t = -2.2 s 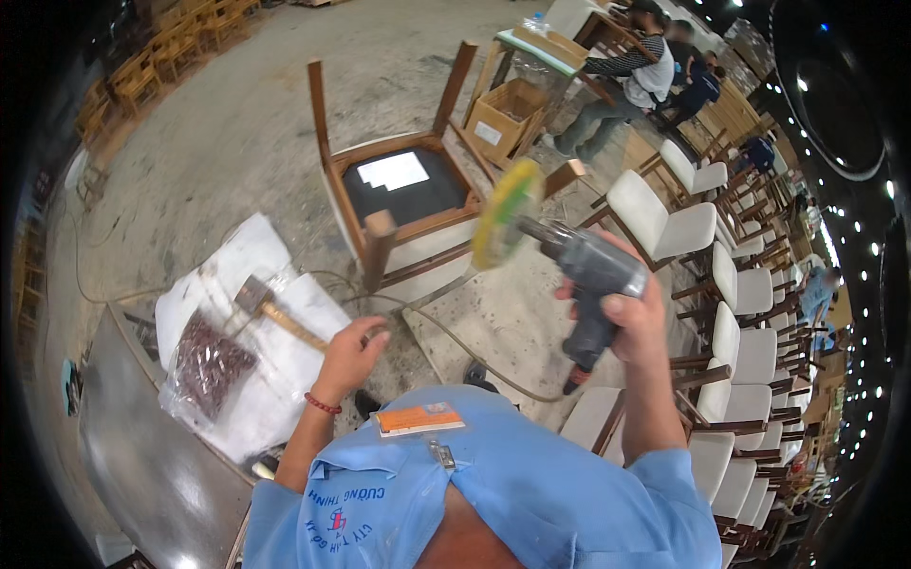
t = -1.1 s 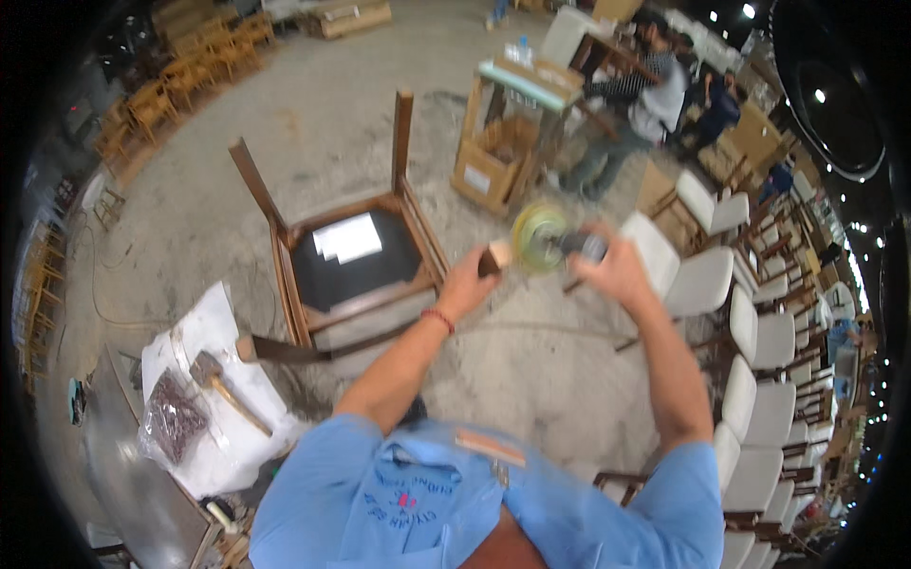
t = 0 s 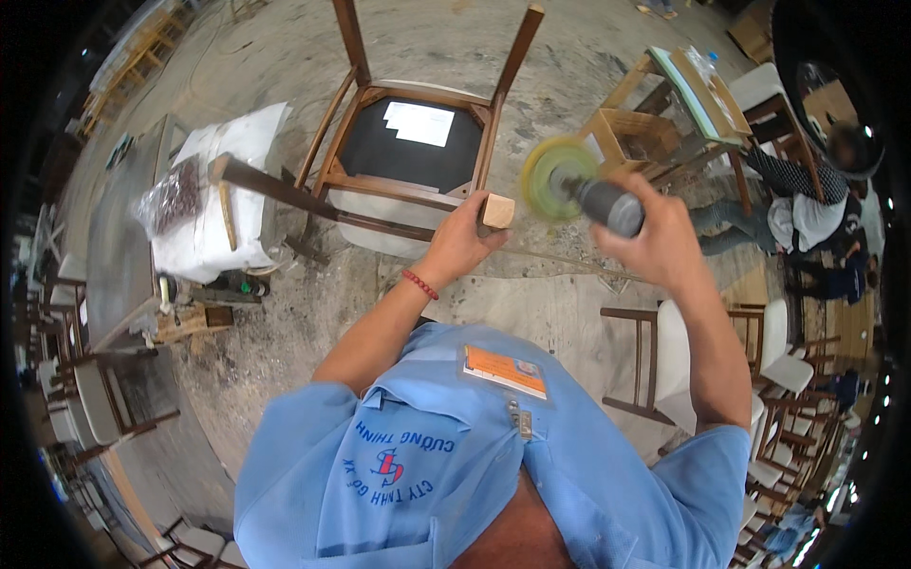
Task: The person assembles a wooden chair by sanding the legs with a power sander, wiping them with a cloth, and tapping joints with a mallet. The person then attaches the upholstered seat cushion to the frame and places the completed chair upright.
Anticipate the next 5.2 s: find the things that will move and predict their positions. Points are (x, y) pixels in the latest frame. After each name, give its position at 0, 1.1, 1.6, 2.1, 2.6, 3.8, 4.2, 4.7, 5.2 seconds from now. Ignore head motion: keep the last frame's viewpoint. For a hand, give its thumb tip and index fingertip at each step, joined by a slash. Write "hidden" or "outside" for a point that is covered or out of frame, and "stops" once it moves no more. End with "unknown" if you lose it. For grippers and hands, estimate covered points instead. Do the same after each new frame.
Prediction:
pneumatic disc sander: (584, 192) (566, 131) (565, 225) (476, 187) (458, 208) (572, 168) (618, 195) (544, 274) (595, 230)
left hand: (505, 234)/(492, 199) (499, 238)/(489, 206) (508, 261)/(519, 229) (508, 260)/(522, 226) (510, 259)/(526, 230) (508, 263)/(522, 226) (509, 262)/(521, 228) (501, 250)/(506, 219) (500, 243)/(499, 214)
right hand: (602, 228)/(609, 181) (599, 156)/(597, 124) (593, 274)/(609, 218) (482, 247)/(503, 191) (464, 259)/(495, 210) (576, 139)/(609, 169) (627, 193)/(651, 193) (546, 323)/(584, 278) (616, 264)/(627, 222)

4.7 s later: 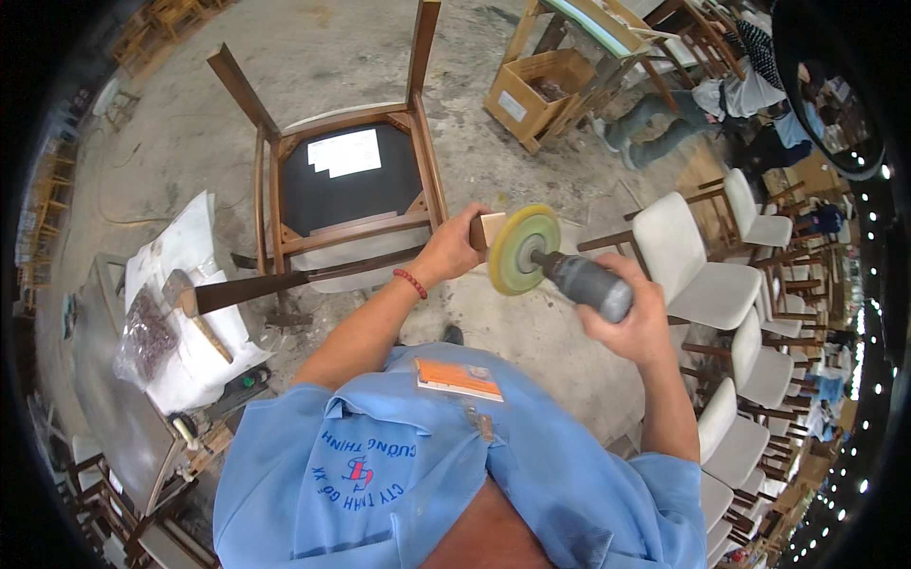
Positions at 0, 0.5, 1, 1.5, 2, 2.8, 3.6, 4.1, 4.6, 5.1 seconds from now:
pneumatic disc sander: (564, 270) (586, 207) (552, 124) (509, 150) (128, 264) (158, 285) stops
rolled cloth stain applicator: (185, 431) (185, 431) (185, 431) (185, 431) (182, 426) (185, 422) (528, 211) (548, 189) (537, 182) (544, 215)
left hand: (498, 251)/(490, 220) (494, 245)/(480, 217) (484, 244)/(468, 209) (343, 362)/(341, 355) (190, 426)/(183, 431) (191, 434)/(187, 431) (223, 296)/(195, 266) (215, 281)/(212, 273) stops
right hand: (581, 311)/(599, 259) (616, 232)/(611, 189) (588, 135)/(576, 108) (576, 120)/(465, 74) (103, 256)/(113, 241) (175, 379)/(159, 366) (510, 208)/(542, 178) (515, 195)/(546, 179) (514, 193)/(543, 180) (510, 221)/(538, 208)

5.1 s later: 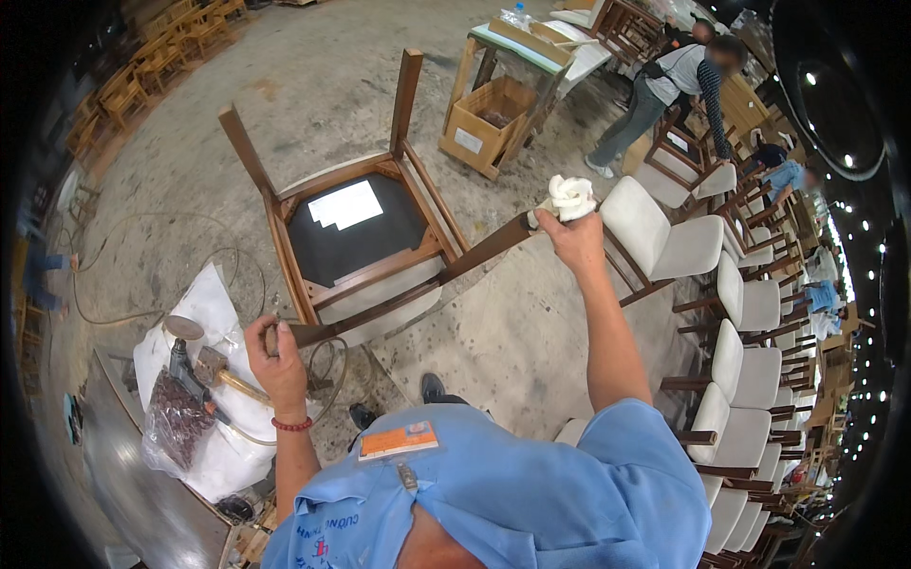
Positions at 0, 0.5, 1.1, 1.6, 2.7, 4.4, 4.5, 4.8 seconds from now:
rolled cloth stain applicator: (561, 203) (553, 206) (575, 225) (577, 220) (576, 195) (232, 182) (236, 157) (230, 70)
left hand: (281, 327)/(272, 319) (280, 327)/(273, 320) (280, 327)/(271, 319) (273, 327)/(266, 321) (260, 327)/(254, 322) (327, 332)/(297, 321) (327, 333)/(298, 322) (321, 341)/(294, 331)
right hand: (538, 214)/(552, 201) (531, 219)/(546, 199) (553, 232)/(564, 218) (552, 224)/(562, 210) (546, 199)/(547, 183) (250, 180)/(261, 169) (249, 151)/(261, 145) (229, 81)/(234, 79)

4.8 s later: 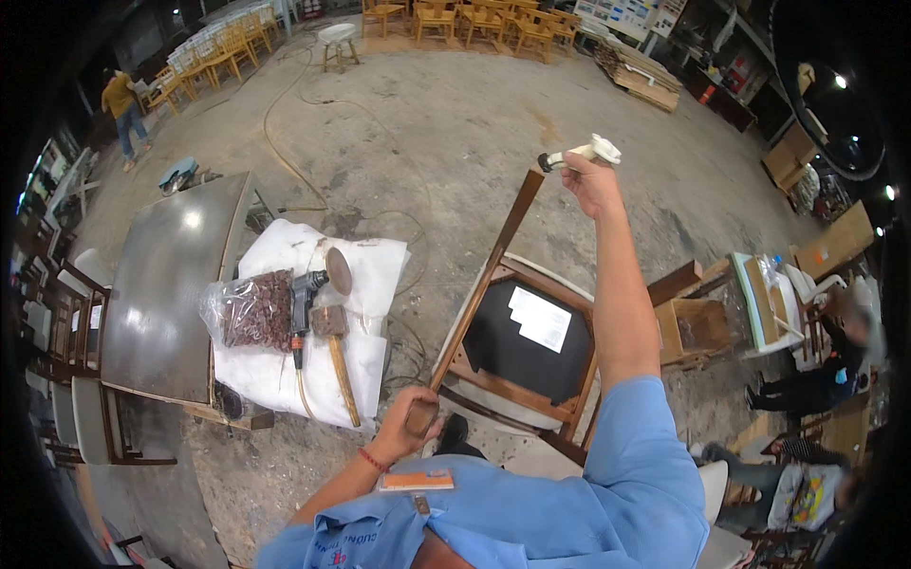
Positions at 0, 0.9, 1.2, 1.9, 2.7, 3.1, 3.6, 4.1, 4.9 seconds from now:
rolled cloth stain applicator: (579, 154) (571, 150) (720, 215) (716, 257) (733, 274) (488, 237) (218, 398) (226, 406) (224, 412)
wooden-handled mallet: (335, 349) (335, 349) (335, 349) (335, 349) (335, 349) (335, 349) (335, 349) (361, 344) (353, 388)
left hand: (441, 422)/(432, 399) (436, 424)/(427, 402) (433, 424)/(424, 404) (423, 420)/(413, 400) (422, 424)/(417, 392) (342, 372)/(379, 359) (233, 404)/(233, 403) (239, 413)/(231, 416) (241, 308)/(240, 299)
right hand: (563, 152)/(566, 152) (554, 153)/(561, 157) (709, 209)/(711, 217) (710, 253)/(709, 259) (733, 258)/(731, 266) (482, 247)/(484, 214) (290, 372)/(278, 346) (357, 376)/(380, 349) (351, 421)/(359, 429)

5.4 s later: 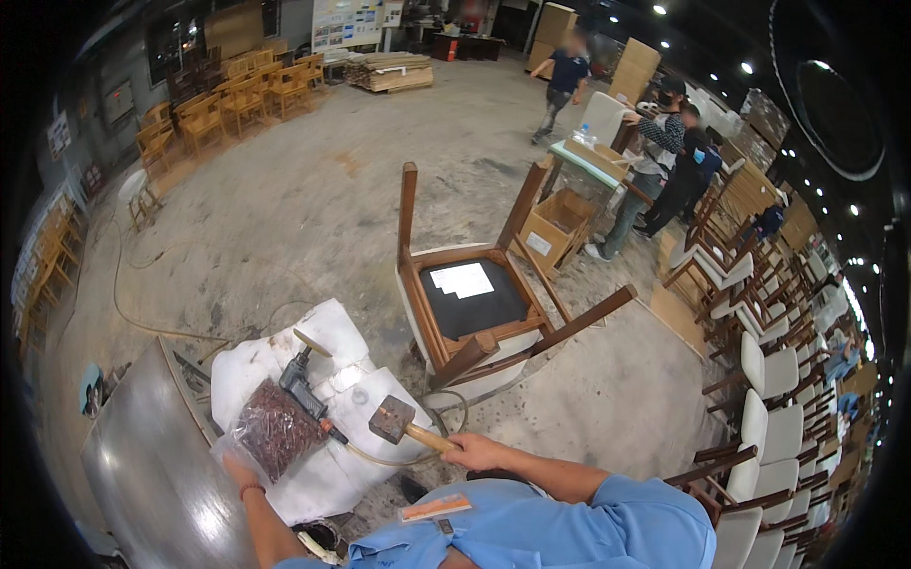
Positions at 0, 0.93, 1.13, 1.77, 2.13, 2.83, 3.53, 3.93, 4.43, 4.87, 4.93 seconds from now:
wooden-handled mallet: (411, 430) (529, 384) (589, 360) (662, 313) (688, 284) (657, 308) (744, 271) (705, 250) (628, 193) (583, 169) (582, 170)
small brown nail-on foot glide: hidden hidden hidden (660, 337) (631, 279) (633, 285) stops
small brown nail-on foot glide: hidden hidden hidden hidden hidden hidden hidden hidden (629, 249) (542, 164) (540, 161)
left hand: (231, 440)/(223, 433) (483, 429)/(475, 435) (586, 375)/(586, 381) (640, 346)/(639, 340) (614, 288)/(612, 285) (617, 291)/(615, 288) (626, 340)/(624, 345) (622, 333)/(617, 331) (633, 258)/(629, 249) (545, 168)/(543, 166) (538, 160)/(538, 159)
right hand: (443, 459)/(449, 456) (544, 423)/(538, 413) (594, 389)/(592, 380) (650, 345)/(649, 345) (681, 322)/(674, 319) (672, 351)/(667, 340) (718, 323)/(715, 308) (704, 305)/(698, 307) (634, 246)/(635, 247) (589, 199)/(589, 209) (588, 200)/(588, 209)

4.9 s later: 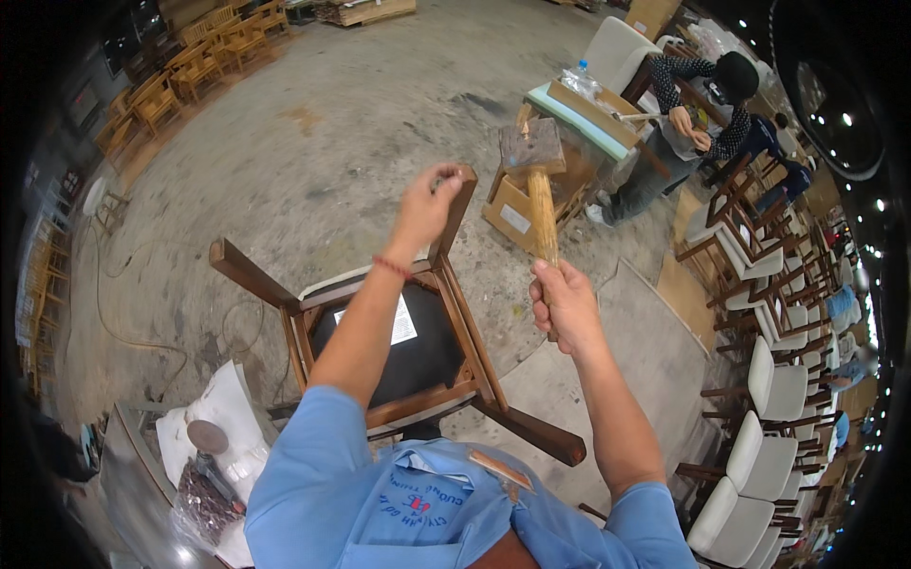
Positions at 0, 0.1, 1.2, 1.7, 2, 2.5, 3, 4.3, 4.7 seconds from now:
wooden-handled mallet: (539, 189) (538, 189) (742, 107) (603, 190) (566, 236) (556, 211) (392, 143) (238, 219) (208, 150)
left hand: (463, 183)/(464, 174) (457, 161)/(461, 155) (449, 184)/(455, 177) (402, 264)/(399, 245) (498, 293)/(508, 305) (551, 298)/(549, 304) (362, 247)/(366, 230) (226, 237)/(230, 226) (258, 246)/(244, 235)
right hand: (539, 262)/(539, 278) (539, 261)/(539, 276) (666, 149)/(658, 119) (618, 252)/(611, 244) (566, 322)/(572, 303) (565, 311)/(568, 289) (383, 238)/(387, 230) (293, 226)/(297, 202) (281, 217)/(275, 185)

